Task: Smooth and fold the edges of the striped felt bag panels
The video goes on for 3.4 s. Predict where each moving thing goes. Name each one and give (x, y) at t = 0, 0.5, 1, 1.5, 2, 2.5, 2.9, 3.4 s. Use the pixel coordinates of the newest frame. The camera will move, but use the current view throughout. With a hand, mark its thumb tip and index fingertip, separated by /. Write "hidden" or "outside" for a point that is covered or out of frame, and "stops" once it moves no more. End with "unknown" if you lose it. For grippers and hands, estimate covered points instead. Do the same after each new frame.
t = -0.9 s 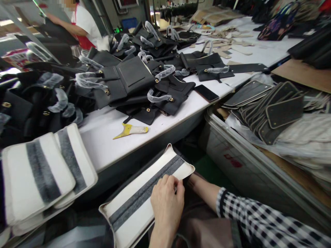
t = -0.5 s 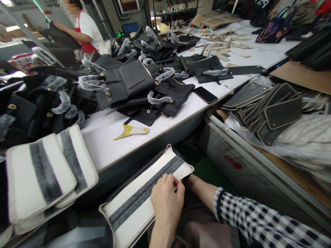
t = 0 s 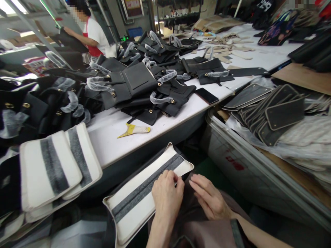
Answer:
left hand: (177, 178)/(177, 183) (177, 178)/(174, 179) (174, 191)/(175, 191) (166, 192)/(167, 198) (161, 202)/(162, 200) (143, 220)/(145, 223) (138, 227)/(140, 229) (137, 229)/(138, 228)
right hand: (200, 194)/(191, 183) (190, 189)/(183, 176) (189, 189)/(182, 177) (184, 196)/(177, 184) (177, 205)/(168, 193) (169, 213)/(159, 202) (161, 221)/(150, 212) (155, 231)/(143, 222)

